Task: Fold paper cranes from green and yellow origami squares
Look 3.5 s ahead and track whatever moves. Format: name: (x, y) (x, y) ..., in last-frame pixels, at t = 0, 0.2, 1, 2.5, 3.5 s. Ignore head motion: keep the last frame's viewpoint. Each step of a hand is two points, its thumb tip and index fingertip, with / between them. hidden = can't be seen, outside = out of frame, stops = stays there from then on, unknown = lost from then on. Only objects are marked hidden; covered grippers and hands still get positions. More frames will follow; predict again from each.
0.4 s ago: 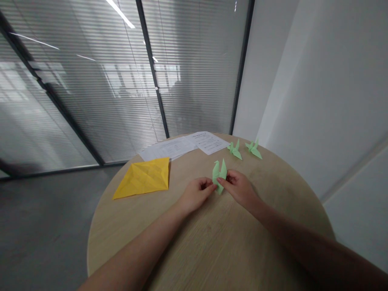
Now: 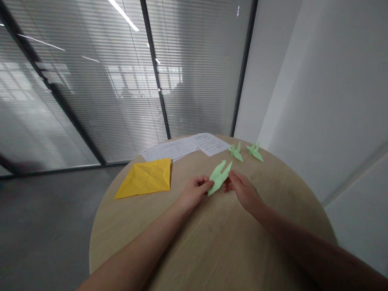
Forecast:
green paper crane: (219, 178) (220, 176) (220, 184) (219, 183) (237, 161)
left hand: (217, 182)/(211, 187) (217, 182)/(213, 185) (222, 188)/(215, 198) (220, 188)/(215, 195) (211, 180)/(211, 189)
right hand: (226, 173)/(224, 182) (230, 167)/(223, 179) (220, 178)/(225, 187) (226, 170)/(224, 179) (245, 157)/(246, 159)

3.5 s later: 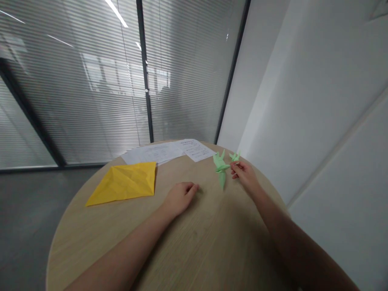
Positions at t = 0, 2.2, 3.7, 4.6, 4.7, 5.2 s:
green paper crane: (221, 168) (239, 172) stops
yellow origami paper square: (127, 181) (123, 182) (195, 205) (192, 200) (193, 209) (191, 208)
left hand: (198, 185)/(197, 195) (160, 191)/(160, 191) (177, 185)/(174, 181) (168, 184)/(167, 178) (167, 183)/(168, 180) (168, 177)/(168, 176)
right hand: (229, 164)/(230, 166) (198, 192)/(198, 192) (208, 190)/(209, 179) (205, 191)/(206, 182) (203, 192)/(203, 185) (211, 180)/(207, 178)

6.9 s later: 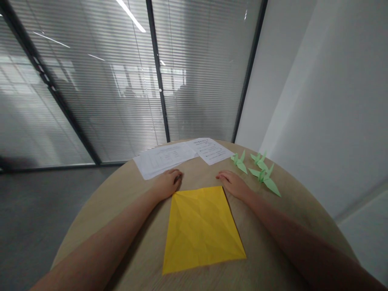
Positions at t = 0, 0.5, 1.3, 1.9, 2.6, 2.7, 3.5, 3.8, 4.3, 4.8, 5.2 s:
yellow origami paper square: (201, 226) (201, 226) (201, 226) (201, 226) (201, 226) (201, 226) (209, 194) (207, 193) (210, 201) (209, 200) (209, 196)
left hand: (180, 179)/(183, 177) (180, 179)/(184, 177) (179, 180)/(184, 177) (178, 176)/(176, 183) (181, 196)/(165, 206) (182, 199)/(165, 209) (193, 190)/(193, 189) (191, 187)/(192, 192) (182, 189)/(187, 187) (187, 190)/(189, 185) (188, 188)/(188, 185)
right hand: (220, 176)/(216, 180) (220, 177)/(214, 181) (220, 176)/(216, 178) (225, 175)/(220, 178) (226, 191)/(227, 197) (226, 193)/(228, 200) (231, 181)/(232, 184) (225, 191)/(223, 184) (230, 193)/(226, 188) (225, 193)/(223, 175) (224, 197)/(221, 182)

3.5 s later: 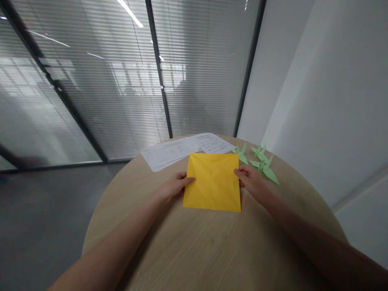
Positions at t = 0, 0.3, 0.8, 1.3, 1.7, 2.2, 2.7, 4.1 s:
left hand: (197, 179)/(197, 179) (196, 176)/(197, 182) (188, 179)/(192, 177) (192, 179)/(193, 176) (193, 177)/(192, 175) (191, 175)/(192, 173) (195, 180)/(199, 175) (186, 166)/(182, 161)
right hand: (233, 171)/(233, 174) (227, 179)/(225, 174) (231, 182)/(228, 178) (227, 181)/(225, 166) (226, 185)/(223, 171) (228, 178)/(224, 173) (232, 172)/(229, 171) (229, 179)/(225, 174)

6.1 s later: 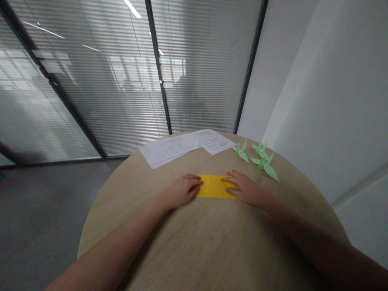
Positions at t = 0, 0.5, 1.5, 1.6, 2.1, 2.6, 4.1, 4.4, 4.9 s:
left hand: (198, 189)/(204, 184) (195, 185)/(198, 174) (194, 187)/(197, 175) (191, 184)/(197, 177) (198, 188)/(204, 185) (196, 186)/(193, 175) (199, 186)/(197, 177) (202, 190)/(208, 189) (203, 192)/(209, 191)
right hand: (227, 189)/(220, 181) (231, 180)/(228, 174) (229, 182)/(227, 163) (230, 183)/(226, 166) (224, 189)/(218, 187) (232, 181)/(230, 175) (220, 191)/(213, 186) (220, 194)/(210, 193) (219, 196)/(212, 194)

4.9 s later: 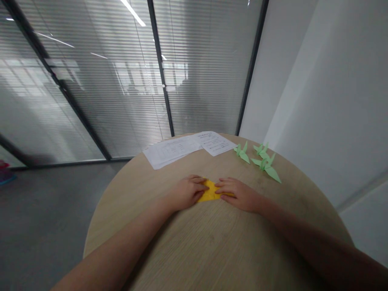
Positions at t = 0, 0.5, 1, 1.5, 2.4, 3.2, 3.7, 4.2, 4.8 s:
yellow origami paper square: (210, 191) (211, 189) (211, 189) (209, 189) (208, 189) (208, 190) (208, 189) (203, 185) (208, 176)
left hand: (204, 192)/(211, 191) (206, 194)/(211, 189) (205, 193)/(208, 189) (203, 190)/(203, 187) (202, 192)/(202, 177) (204, 192)/(204, 179) (203, 192)/(206, 196) (203, 191)/(205, 194) (209, 180)/(210, 178)
right hand: (220, 196)/(214, 195) (225, 192)/(218, 191) (227, 192)/(222, 193) (225, 195)/(222, 198) (226, 196)/(223, 199) (226, 190)/(219, 191) (224, 190)/(215, 192) (222, 196)/(210, 189) (221, 197)/(209, 195)

